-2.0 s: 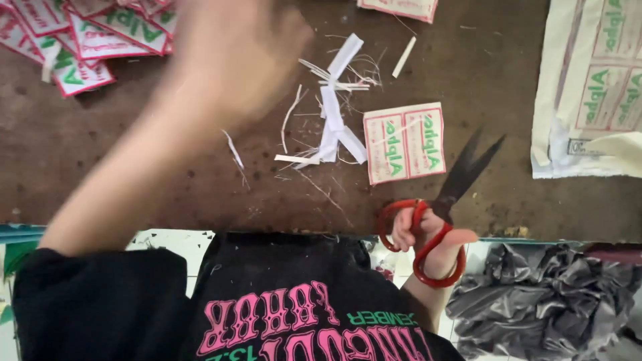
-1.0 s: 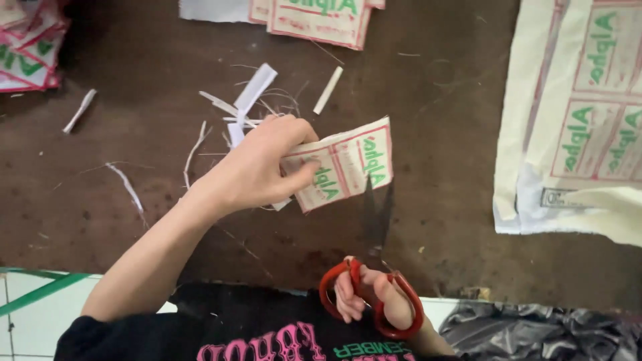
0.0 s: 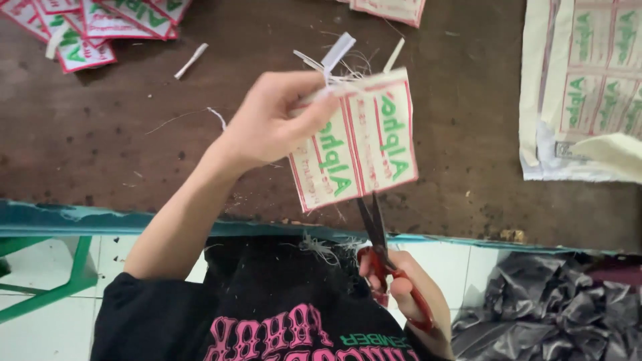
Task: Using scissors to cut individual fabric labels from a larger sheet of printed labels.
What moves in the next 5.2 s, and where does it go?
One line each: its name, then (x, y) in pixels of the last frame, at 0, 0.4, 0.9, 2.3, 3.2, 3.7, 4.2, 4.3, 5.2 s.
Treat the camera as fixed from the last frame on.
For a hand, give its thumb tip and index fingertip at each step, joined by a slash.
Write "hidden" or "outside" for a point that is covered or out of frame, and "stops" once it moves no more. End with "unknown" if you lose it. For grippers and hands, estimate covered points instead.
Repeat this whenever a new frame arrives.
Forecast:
red-handled scissors: (382, 256) (364, 249) (376, 235) (370, 196) (357, 199) (355, 200) (355, 197) (358, 200) (363, 189)
Alpha fabric label: (323, 150) (304, 174) (322, 145) (314, 104) (313, 144) (291, 139) (306, 153) (306, 156) (311, 161)
Alpha fabric label: (383, 132) (364, 154) (390, 136) (387, 85) (383, 116) (363, 114) (376, 129) (378, 134) (385, 144)
left hand: (338, 100)/(318, 119) (328, 121)/(293, 139) (352, 170)/(370, 144) (350, 137)/(358, 113) (351, 168)/(355, 166) (329, 141)/(341, 140) (341, 148)/(317, 170) (340, 153)/(320, 173) (339, 146)/(333, 164)
right hand: (408, 284)/(361, 280) (384, 274)/(344, 276) (381, 264)/(359, 257) (378, 212)/(362, 227) (360, 222)/(355, 237) (355, 227)/(363, 241) (352, 218)/(363, 237) (360, 226)/(354, 236) (368, 221)/(356, 235)

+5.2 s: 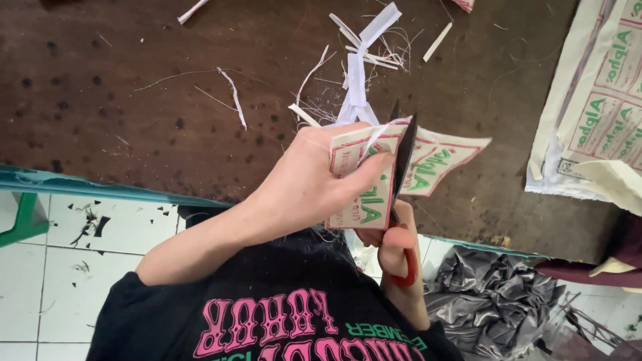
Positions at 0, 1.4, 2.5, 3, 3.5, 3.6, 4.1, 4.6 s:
red-handled scissors: (394, 199) (400, 191) (382, 223) (382, 227) (382, 219) stops
Alpha fabric label: (365, 178) (329, 184) (314, 179) (314, 181) (314, 178) (315, 178) (316, 189) (317, 201)
Alpha fabric label: (437, 160) (386, 134) stops
left hand: (385, 154)/(373, 172) (348, 177)/(359, 168) (343, 163)/(296, 169) (343, 166)/(300, 174) (346, 162)/(297, 166) (347, 162)/(296, 163) (348, 173)/(297, 163) (356, 174)/(303, 177)
right hand: (406, 244)/(372, 240) (425, 212)/(366, 230) (407, 264)/(364, 251) (402, 267)/(362, 248) (408, 259)/(383, 250) (406, 258)/(382, 252) (393, 263)/(381, 249) (389, 265)/(381, 247)

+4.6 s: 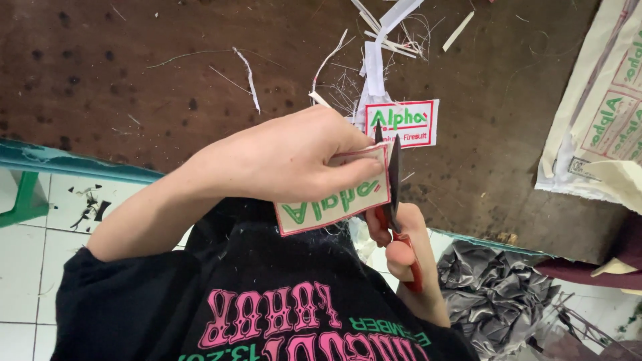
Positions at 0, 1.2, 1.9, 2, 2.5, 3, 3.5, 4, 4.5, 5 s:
red-handled scissors: (392, 213) (392, 207) (386, 215) (385, 216) (419, 186) (418, 182) (433, 187) (401, 211) (396, 219) (394, 221)
Alpha fabric label: (332, 190) (332, 202) (325, 207) (325, 208) (360, 201) (377, 190) (380, 173) (316, 123) (347, 142) (349, 147)
left hand: (373, 164)/(319, 164) (374, 179)/(322, 173) (373, 180)/(318, 188) (374, 180)/(317, 186) (377, 159)/(390, 182) (357, 164)/(354, 161) (378, 201)/(385, 171) (358, 144)/(375, 151) (381, 172)/(383, 164) (379, 174)/(377, 170)
right hand: (407, 256)/(392, 240) (407, 239)/(395, 237) (403, 250)/(388, 239) (399, 251)/(393, 240) (377, 200)/(371, 208) (410, 194)/(366, 204) (386, 195)/(386, 209) (420, 251)/(364, 234) (422, 260)/(377, 242) (416, 263)/(374, 244)

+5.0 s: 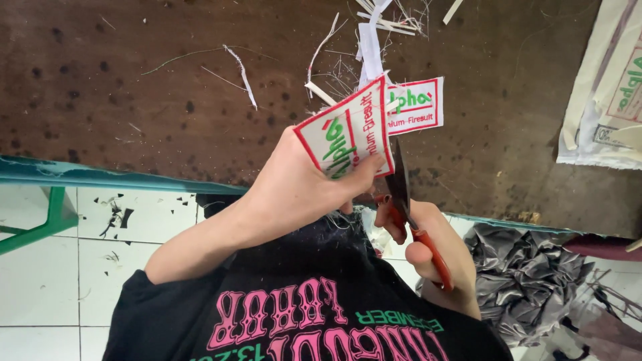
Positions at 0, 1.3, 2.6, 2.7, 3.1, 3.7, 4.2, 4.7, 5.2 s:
Alpha fabric label: (347, 135) (339, 131) (342, 146) (341, 146) (343, 147) (349, 154) (357, 165) stops
left hand: (381, 161)/(379, 157) (375, 155)/(377, 154) (383, 167)/(385, 171) (383, 167)/(385, 168) (375, 165)/(383, 164) (373, 167)/(375, 172) (386, 164)/(369, 184) (385, 159)/(385, 163) (388, 164)/(387, 175)
right hand: (426, 250)/(384, 232) (422, 246)/(379, 233) (421, 250)/(373, 209) (422, 243)/(378, 219) (416, 246)/(399, 231) (415, 249)/(400, 233) (419, 253)/(379, 226) (403, 245)/(375, 192) (425, 258)/(368, 230)

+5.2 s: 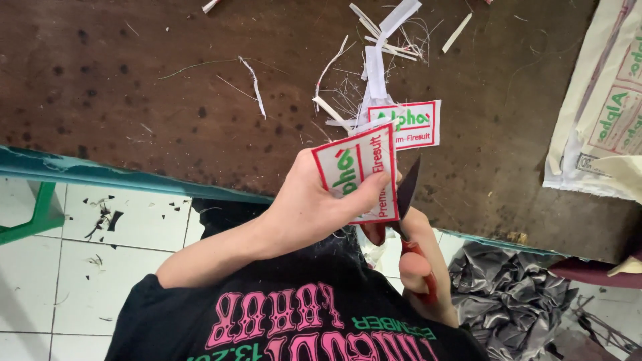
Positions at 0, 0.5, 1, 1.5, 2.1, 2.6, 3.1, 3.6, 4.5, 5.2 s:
red-handled scissors: (400, 223) (395, 217) (396, 214) (397, 213) (391, 215) (390, 220) (384, 216) (383, 213) (438, 210) (424, 196)
Alpha fabric label: (358, 175) (352, 174) (356, 181) (354, 178) (354, 189) (352, 195) (347, 194) (351, 203) hidden hidden
left hand: (390, 177)/(388, 188) (382, 175)/(383, 184) (387, 183)/(388, 192) (371, 163)/(371, 150) (380, 164)/(363, 175) (378, 168)/(361, 179) (375, 171)/(362, 179) (375, 182)/(365, 188) outside (478, 110)/(498, 111)
right hand: (424, 264)/(366, 239) (429, 259)/(385, 240) (420, 261)/(372, 240) (417, 254)/(385, 243) (419, 267)/(370, 238) (416, 271)/(375, 240) (407, 268)/(371, 245) (408, 264)/(372, 248) (483, 238)/(394, 204) (476, 214)/(388, 200)

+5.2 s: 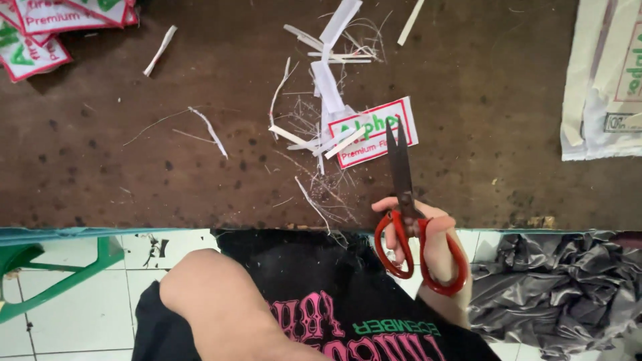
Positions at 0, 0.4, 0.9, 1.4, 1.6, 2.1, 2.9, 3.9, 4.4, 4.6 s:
red-handled scissors: (407, 206) (408, 249) (411, 224) (430, 231) (401, 228) (378, 213) (397, 226) (384, 208) (374, 204) (377, 196)
Alpha fabric label: (373, 133) (373, 133) (377, 138) (346, 92) (327, 94) (265, 122) (257, 107) (287, 113) (295, 126) (290, 130)
left hand: (385, 145)/(402, 146) (363, 193)/(365, 205) (392, 142)/(365, 113) (345, 82)/(336, 88) (314, 100)/(318, 79) (311, 146)/(317, 121) (293, 140)/(316, 140) (331, 153)/(328, 160) (335, 159)/(337, 167) (338, 164)/(341, 161)
right hand: (457, 223)/(377, 211) (411, 228)/(370, 252) (447, 241)/(382, 233) (484, 270)/(395, 229) (452, 275)/(372, 220) (427, 273)/(344, 198) (419, 289)/(368, 226) (397, 261)/(392, 236) (384, 260)/(383, 234) (396, 264)/(374, 227)

